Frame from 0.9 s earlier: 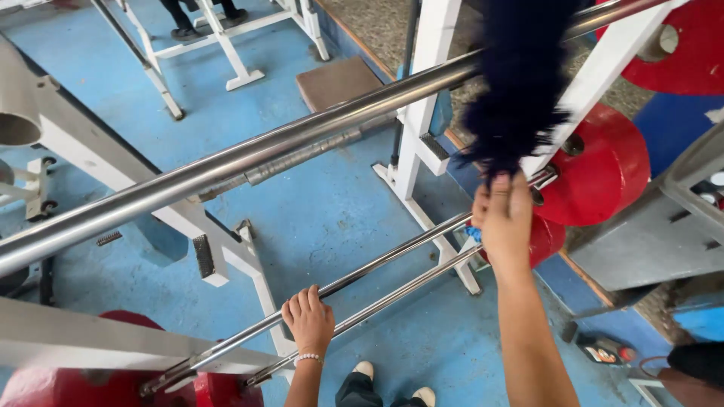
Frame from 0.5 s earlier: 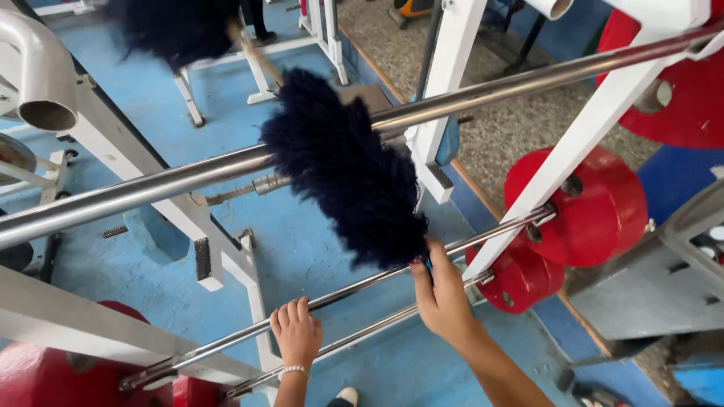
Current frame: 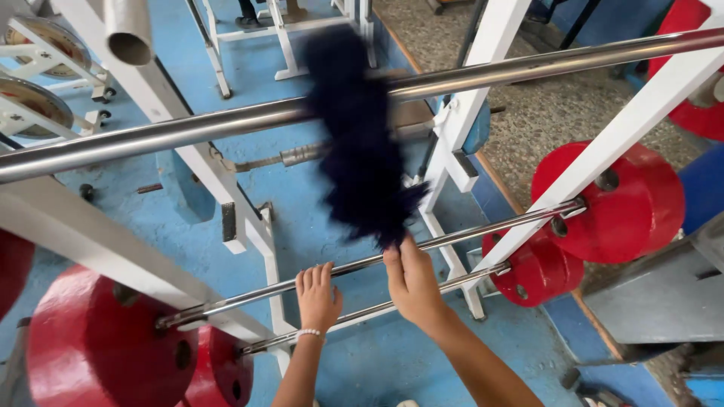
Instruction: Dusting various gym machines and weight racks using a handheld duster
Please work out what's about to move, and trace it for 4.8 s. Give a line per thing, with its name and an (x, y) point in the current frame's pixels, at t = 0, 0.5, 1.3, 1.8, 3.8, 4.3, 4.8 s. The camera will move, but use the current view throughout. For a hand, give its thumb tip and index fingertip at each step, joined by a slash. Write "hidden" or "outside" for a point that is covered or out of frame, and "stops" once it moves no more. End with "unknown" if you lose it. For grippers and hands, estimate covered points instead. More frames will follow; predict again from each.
dark blue fluffy duster: (353, 119) (405, 119) (288, 153) (358, 132) (679, 149) (399, 257) (433, 262)
left hand: (334, 287)/(331, 264) (260, 317)/(259, 288) (242, 316)/(240, 298) (234, 314)/(236, 299) (235, 303)/(234, 301) (234, 306)/(235, 299) (242, 315)/(230, 301)
right hand: (406, 242)/(404, 242) (380, 240)/(371, 238) (267, 273)/(259, 260) (296, 236)/(293, 224) (596, 217)/(581, 219) (413, 330)/(417, 323) (399, 330)/(395, 339)

